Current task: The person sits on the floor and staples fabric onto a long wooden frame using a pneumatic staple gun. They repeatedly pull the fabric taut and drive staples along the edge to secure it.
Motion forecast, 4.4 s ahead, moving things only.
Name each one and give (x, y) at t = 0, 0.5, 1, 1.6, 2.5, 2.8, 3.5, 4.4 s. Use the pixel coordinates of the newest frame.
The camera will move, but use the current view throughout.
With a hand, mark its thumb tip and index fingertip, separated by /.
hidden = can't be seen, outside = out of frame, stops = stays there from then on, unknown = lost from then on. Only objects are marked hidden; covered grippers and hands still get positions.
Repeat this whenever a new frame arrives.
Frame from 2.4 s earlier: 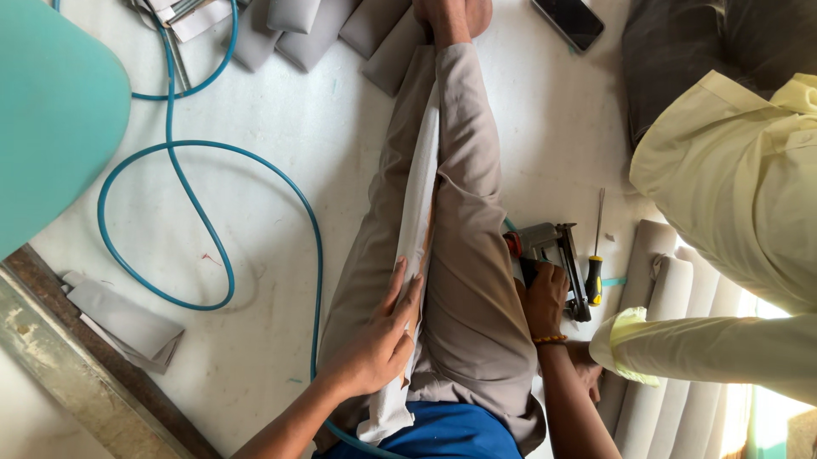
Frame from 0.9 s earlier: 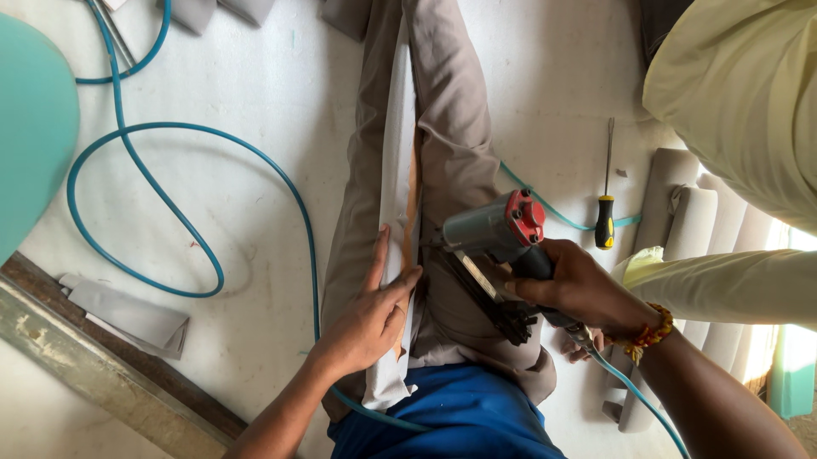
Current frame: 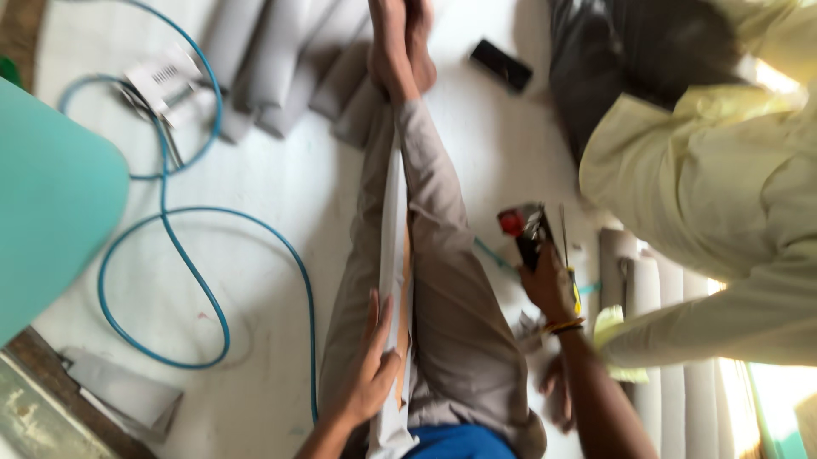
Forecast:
grey fabric-covered wooden panel: (394, 296) (399, 274) (395, 267) (394, 286) (387, 304) (388, 304) (385, 296) (382, 299)
grey and red pneumatic staple gun: (530, 236) (526, 236) (521, 252) (521, 252) (521, 252) (521, 252) (494, 255) (466, 348)
left hand: (392, 351)/(385, 296) (384, 318)/(386, 291) (369, 319)/(375, 301) (353, 343)/(370, 312) (376, 393)/(364, 347) (401, 406)/(376, 348) (401, 422)/(386, 354) (404, 426)/(396, 373)
right hand: (519, 264)/(537, 238) (498, 256)/(513, 232) (449, 273)/(448, 252) (394, 424)/(401, 343) (403, 440)/(394, 357) (407, 434)/(396, 354) (480, 296)/(493, 280) (496, 406)/(479, 379)

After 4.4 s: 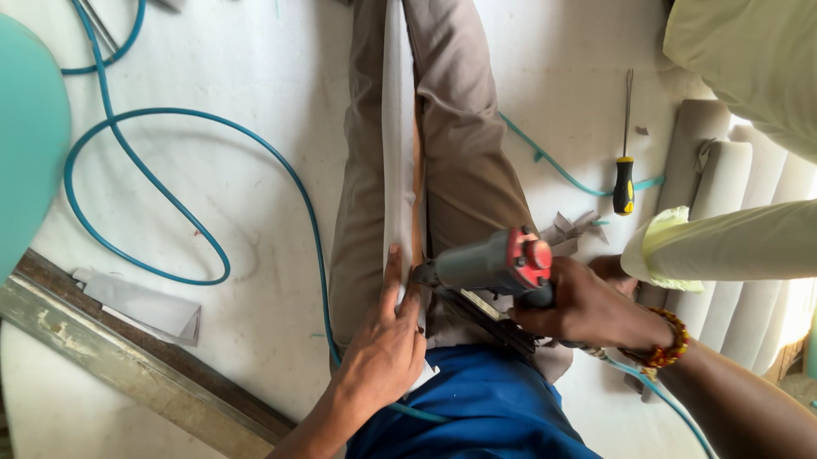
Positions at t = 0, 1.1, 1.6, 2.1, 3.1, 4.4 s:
grey fabric-covered wooden panel: (401, 191) (400, 191) (397, 192) (397, 197) (406, 188) (432, 196)
grey and red pneumatic staple gun: (495, 278) (480, 265) (481, 279) (480, 307) (619, 164) (602, 155)
left hand: (419, 327)/(413, 274) (418, 349)/(369, 272) (414, 344)/(385, 276) (407, 344)/(390, 276) (438, 345)/(390, 261) (446, 236)/(407, 166)
right hand: (521, 321)/(507, 288) (507, 304)/(511, 296) (511, 327)/(510, 307) (514, 349)/(519, 331) (598, 204)/(632, 160) (582, 179)/(585, 164)

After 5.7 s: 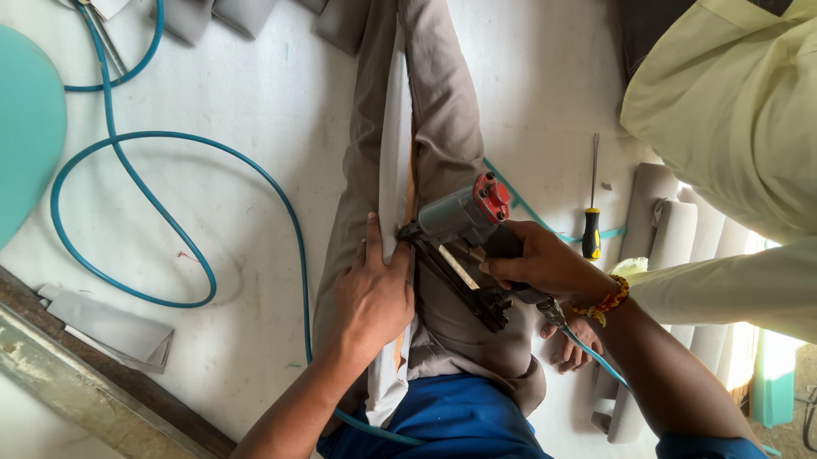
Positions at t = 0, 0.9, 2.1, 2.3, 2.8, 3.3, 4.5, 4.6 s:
grey fabric-covered wooden panel: (396, 223) (413, 245) (398, 198) (397, 188) (354, 210) (131, 214) (666, 339) (636, 386)
grey and red pneumatic staple gun: (466, 236) (549, 201) (530, 272) (523, 298) stops
left hand: (404, 277)/(403, 238) (453, 270)/(420, 212) (472, 340)/(404, 297) (357, 268)/(325, 200) (309, 249)/(322, 174) outside (314, 354)/(325, 317) (351, 380)/(340, 308)
right hand: (485, 267)/(491, 263) (518, 225)/(532, 199) (441, 215)/(424, 155) (450, 245)/(410, 166) (436, 237)/(390, 208) (519, 276)/(495, 213) unknown

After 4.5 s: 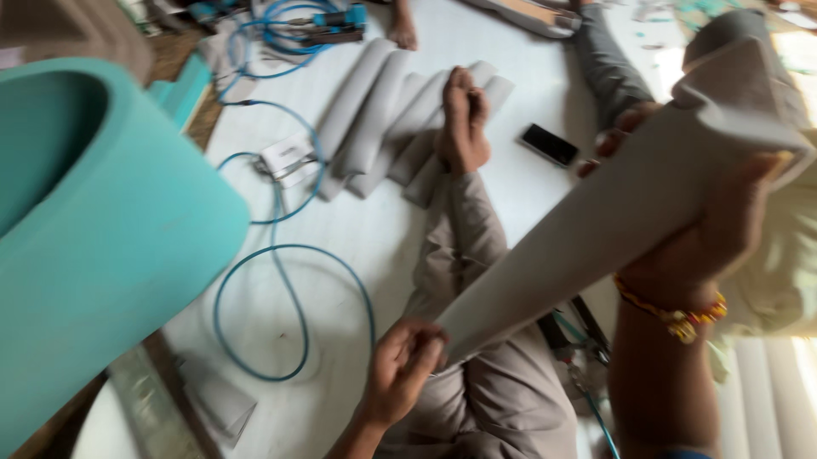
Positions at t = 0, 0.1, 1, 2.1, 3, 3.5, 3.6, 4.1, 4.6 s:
grey fabric-covered wooden panel: (613, 217) (601, 223) (444, 340) (417, 357) (413, 344) (452, 238) (453, 223) (468, 224) (462, 320)
left hand: (437, 344)/(440, 331) (468, 341)/(457, 299) (440, 388)/(432, 330) (434, 356)/(424, 315) (428, 348)/(421, 309) (453, 314)/(439, 243) (463, 299)/(449, 232) (482, 283)/(463, 219) (467, 356)/(458, 291)
right hand: (762, 179)/(668, 135) (756, 178)/(662, 138) (531, 251)/(540, 240) (470, 297)/(541, 263) (570, 349)/(590, 348) (535, 248)/(538, 230) (500, 142)/(511, 127) (568, 285)/(575, 269) (548, 199)/(512, 214)

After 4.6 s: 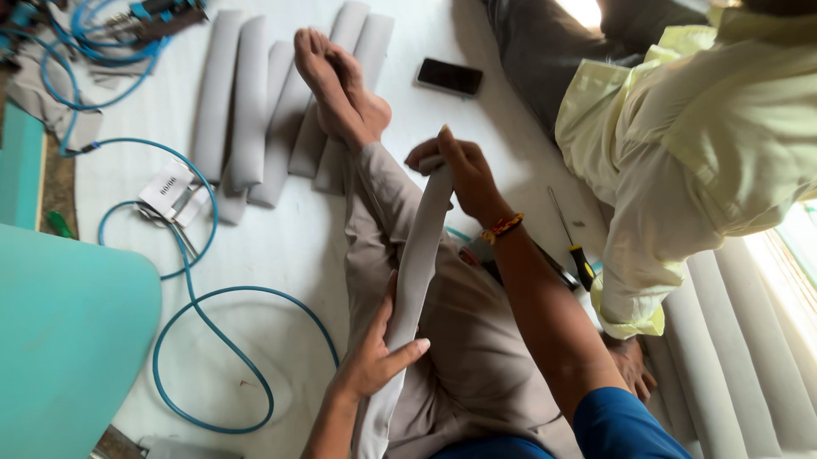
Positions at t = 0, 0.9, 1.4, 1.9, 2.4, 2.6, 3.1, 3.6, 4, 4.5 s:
grey fabric-covered wooden panel: (406, 312) (409, 316) (414, 314) (413, 330) (413, 323) (413, 326) (414, 330) (408, 318) (405, 318) (409, 303)
left hand: (425, 346)/(395, 276) (421, 287)/(404, 231) (420, 287)/(407, 228) (420, 294)/(410, 234) (418, 292)/(409, 230) (419, 294)/(409, 230) (416, 293)/(407, 234) (421, 281)/(404, 226) (418, 281)/(401, 226) (416, 278)/(402, 221)
right hand: (446, 134)/(417, 165) (405, 201)/(405, 222) (438, 235)/(441, 244) (427, 239)/(429, 249) (428, 237)/(425, 245) (427, 239)/(426, 247) (422, 241)/(423, 252) (421, 231)/(425, 245) stops

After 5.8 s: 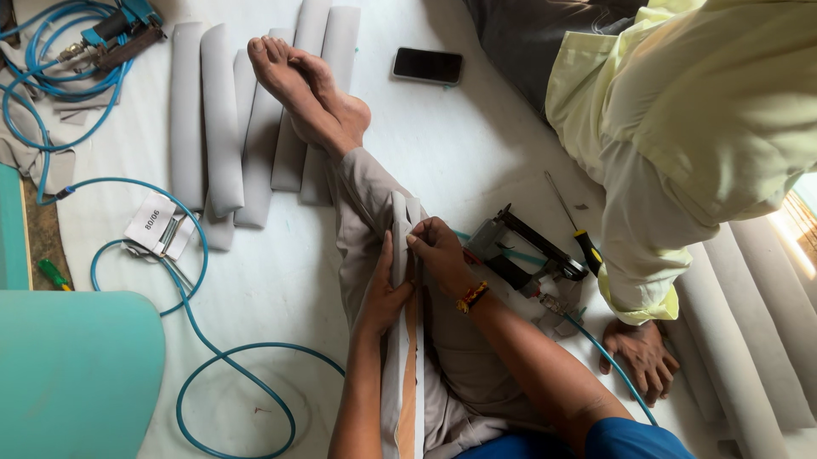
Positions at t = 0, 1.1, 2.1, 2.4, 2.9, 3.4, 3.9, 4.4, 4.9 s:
grey and red pneumatic staple gun: (520, 251) (520, 251) (501, 220) (451, 225) (480, 206) (503, 228) (495, 234) stops
left hand: (407, 287)/(388, 231) (406, 270)/(398, 227) (408, 272)/(400, 227) (410, 272)/(403, 231) (407, 276)/(402, 232) (409, 293)/(378, 249) (368, 281)/(382, 251) (392, 285)/(385, 252) (413, 300)/(390, 243)
right hand: (409, 237)/(415, 233) (406, 230)/(410, 224) (507, 246)/(511, 224) (474, 249)/(469, 237) (493, 230)/(494, 211) (490, 254)/(495, 236) (387, 208)/(395, 231) (385, 208)/(394, 232) (386, 208)/(389, 236)

